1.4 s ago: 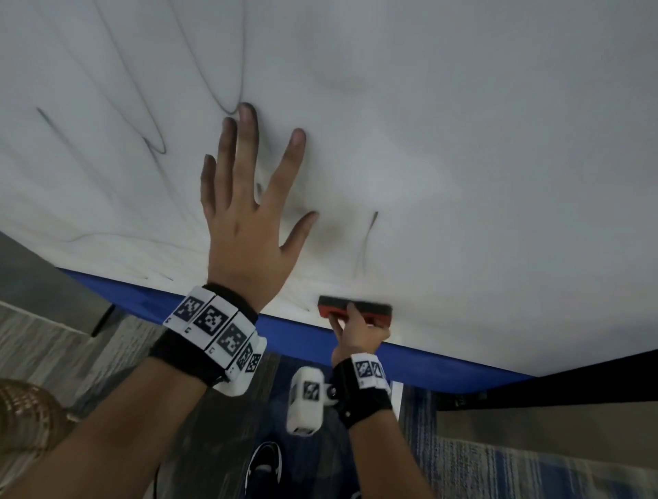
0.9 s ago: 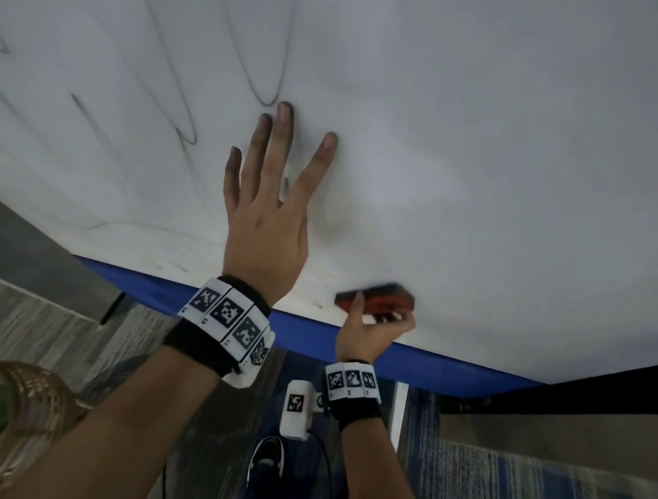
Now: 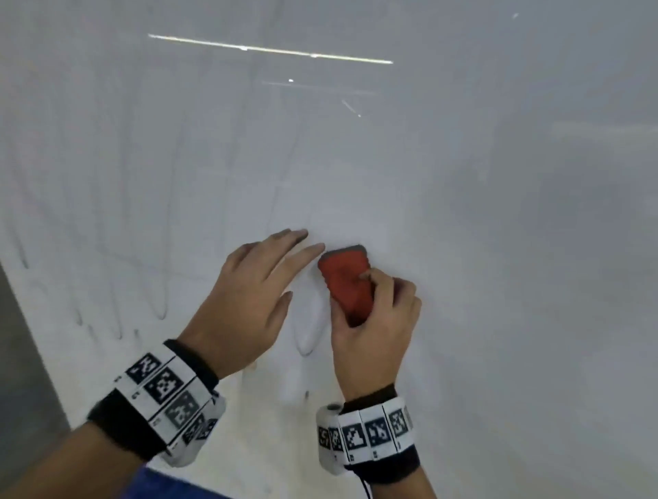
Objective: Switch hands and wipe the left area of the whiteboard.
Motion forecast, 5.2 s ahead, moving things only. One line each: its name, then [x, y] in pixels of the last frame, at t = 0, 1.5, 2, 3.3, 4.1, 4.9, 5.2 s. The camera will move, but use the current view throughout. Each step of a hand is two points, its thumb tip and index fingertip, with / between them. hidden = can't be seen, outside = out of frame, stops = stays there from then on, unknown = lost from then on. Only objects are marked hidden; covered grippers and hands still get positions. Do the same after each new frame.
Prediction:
red board eraser: [347, 283] [337, 174] [330, 151] [209, 0] outside outside outside
left hand: [283, 296]/[315, 246] [291, 199]/[330, 157] [300, 177]/[324, 133] [200, 57]/outside outside [13, 102]/outside [6, 138]/outside
right hand: [333, 299]/[361, 279] outside outside [288, 1]/outside [227, 6]/outside [223, 3]/outside [224, 3]/outside

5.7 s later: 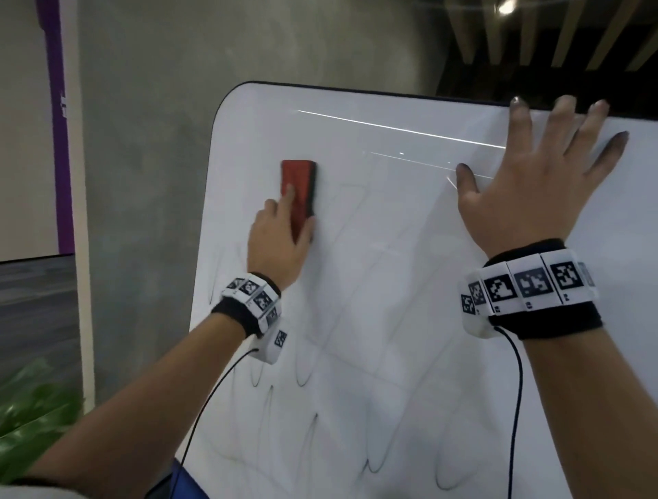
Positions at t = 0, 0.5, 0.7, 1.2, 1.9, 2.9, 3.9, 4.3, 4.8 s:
red board eraser: [299, 198] [335, 179] [318, 174] [310, 167] [386, 221] [491, 368] [364, 276] [331, 264] [308, 251]
left hand: [303, 217]/[280, 189] [331, 214]/[316, 177] [325, 204]/[307, 168] [323, 194]/[298, 161] [391, 252]/[371, 210] [475, 392]/[486, 351] [361, 301]/[351, 265] [337, 288]/[321, 255] [318, 274]/[298, 245]
right hand: [471, 163]/[534, 105] [474, 172]/[533, 107] [484, 182]/[533, 116] [501, 178]/[533, 117] [504, 208]/[527, 135] [548, 251]/[558, 188] [441, 248]/[456, 189] [393, 242]/[410, 198] [367, 241]/[385, 197]

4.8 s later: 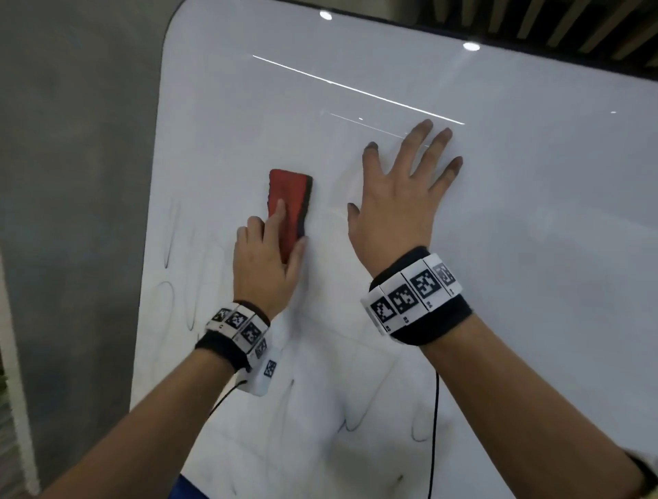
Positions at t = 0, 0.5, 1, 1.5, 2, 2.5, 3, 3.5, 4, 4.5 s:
red board eraser: [288, 211] [216, 196] [199, 212] [264, 256] [304, 296] [377, 355] [419, 418] [468, 443] [417, 413] [448, 417]
left hand: [299, 237]/[276, 204] [231, 216]/[202, 193] [216, 229]/[186, 213] [279, 275]/[253, 249] [315, 321]/[292, 289] [371, 387]/[370, 352] [434, 455]/[412, 412] [470, 475]/[458, 430] [447, 433]/[397, 402] [475, 451]/[432, 409]
right hand: [358, 202]/[382, 153] [338, 208]/[370, 146] [336, 221]/[358, 163] [334, 236]/[349, 178] [378, 276]/[378, 224] [466, 294]/[464, 251] [538, 358]/[533, 316] [575, 399]/[552, 350] [584, 440]/[562, 388] [557, 455]/[556, 402]

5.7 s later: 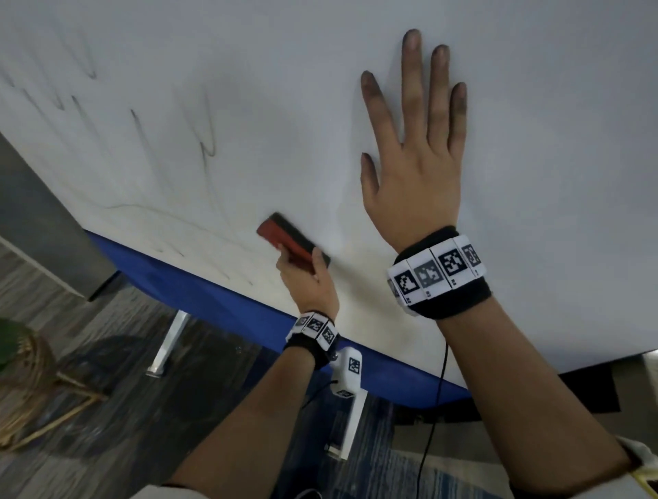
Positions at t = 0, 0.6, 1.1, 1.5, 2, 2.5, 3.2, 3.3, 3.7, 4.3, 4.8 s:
red board eraser: [293, 243] [257, 275] [257, 263] [234, 228] [176, 103] [127, 5] outside outside outside outside outside
left hand: [315, 249]/[285, 244] [260, 269]/[243, 278] [259, 246]/[247, 256] [243, 217]/[221, 228] [209, 115]/[157, 93] [157, 56]/outside [1, 7]/outside outside outside outside [24, 63]/outside
right hand: [386, 151]/[381, 69] [363, 177]/[367, 108] [360, 178]/[361, 120] [352, 190]/[340, 153] [306, 41]/outside outside outside outside outside outside outside

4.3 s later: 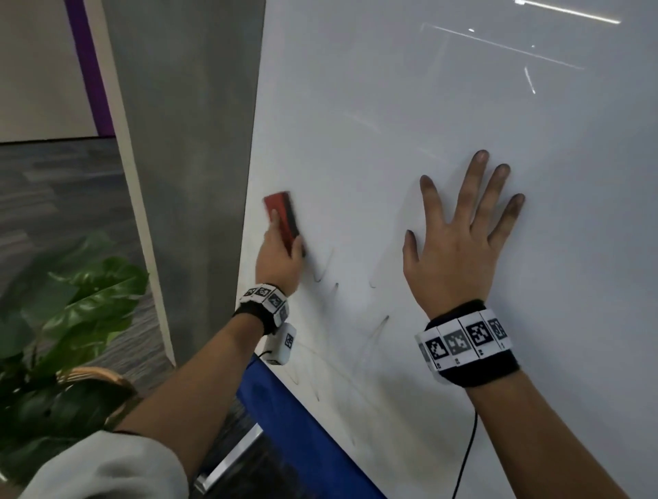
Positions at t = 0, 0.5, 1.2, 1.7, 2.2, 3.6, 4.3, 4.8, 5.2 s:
red board eraser: [285, 224] [306, 239] [313, 280] [320, 285] [377, 329] [359, 409] [347, 432] [351, 348] [325, 415]
left hand: [298, 238]/[272, 214] [318, 254]/[295, 226] [327, 289]/[297, 267] [337, 292]/[305, 273] [399, 344]/[363, 311] [370, 413]/[341, 400] [354, 423]/[327, 428] [360, 361]/[333, 341] [329, 410]/[307, 407]
right hand: [417, 230]/[434, 176] [420, 237]/[435, 183] [451, 268]/[456, 215] [466, 303]/[464, 251] [490, 342]/[487, 292] [479, 363]/[471, 318] [467, 364]/[470, 327] [452, 370]/[463, 330] [438, 374]/[452, 332]

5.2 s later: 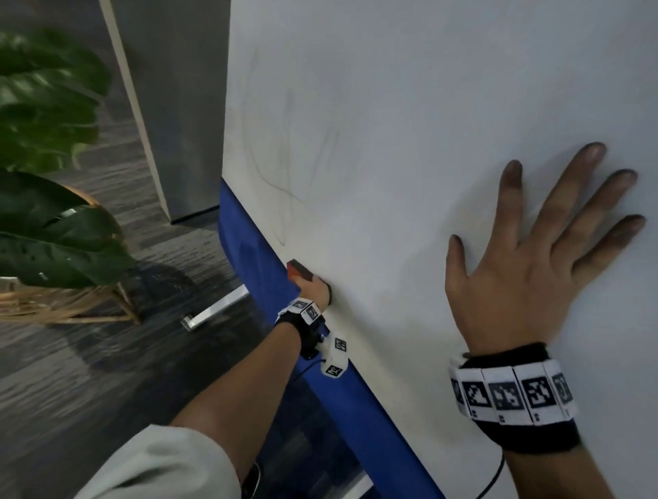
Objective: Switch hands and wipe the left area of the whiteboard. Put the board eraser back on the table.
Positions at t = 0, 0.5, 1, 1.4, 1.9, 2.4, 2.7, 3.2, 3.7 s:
red board eraser: [307, 280] [312, 166] [275, 223] [296, 65] [268, 215] outside [279, 234] [351, 302] outside
left hand: [313, 275]/[289, 269] [330, 182]/[295, 153] [279, 217]/[259, 209] [310, 74]/[273, 54] [272, 204]/[253, 203] outside [285, 222]/[259, 216] [360, 314]/[344, 284] outside
right hand: [468, 236]/[521, 167] [422, 178]/[437, 111] [387, 171]/[405, 86] [381, 166]/[391, 93] [372, 170]/[384, 98] [369, 177]/[381, 106] [365, 241]/[365, 181] [470, 391]/[471, 349] outside

